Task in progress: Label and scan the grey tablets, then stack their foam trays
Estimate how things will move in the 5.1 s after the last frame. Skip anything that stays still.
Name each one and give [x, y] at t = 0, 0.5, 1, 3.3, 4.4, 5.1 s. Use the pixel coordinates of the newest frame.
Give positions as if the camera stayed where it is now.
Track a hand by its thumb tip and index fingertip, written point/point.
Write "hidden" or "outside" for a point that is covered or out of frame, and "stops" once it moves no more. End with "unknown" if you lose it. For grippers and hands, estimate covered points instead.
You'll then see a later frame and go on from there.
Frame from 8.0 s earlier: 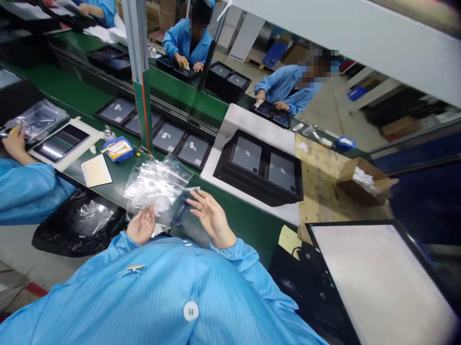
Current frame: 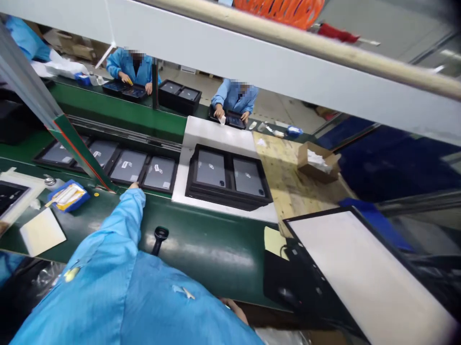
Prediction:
black foam tray with two grey tablets: hidden hidden [170, 114] [214, 258] stops
black foam tray with two grey tablets: [79, 153] [79, 153] [79, 153] [118, 159] [143, 143] [239, 235]

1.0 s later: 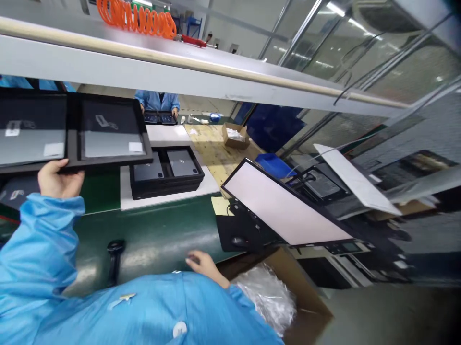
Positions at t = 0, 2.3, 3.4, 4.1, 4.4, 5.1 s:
black foam tray with two grey tablets: [72, 130] [175, 246] stops
black foam tray with two grey tablets: [18, 192] [39, 195] [58, 167] [163, 213] [184, 239] [180, 239]
left hand: [69, 165]/[62, 158] [90, 209]/[88, 205] [61, 169]/[54, 168] [171, 251]/[162, 237] [197, 267]/[192, 264] unknown

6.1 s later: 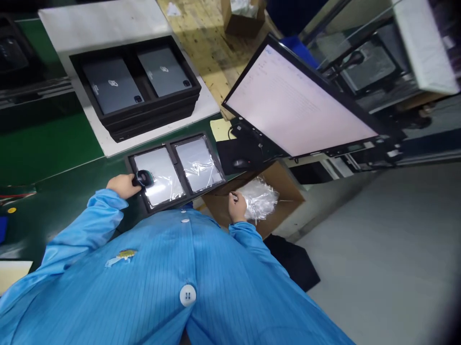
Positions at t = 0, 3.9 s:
right hand: [231, 194]/[230, 194] [233, 165]/[248, 157]

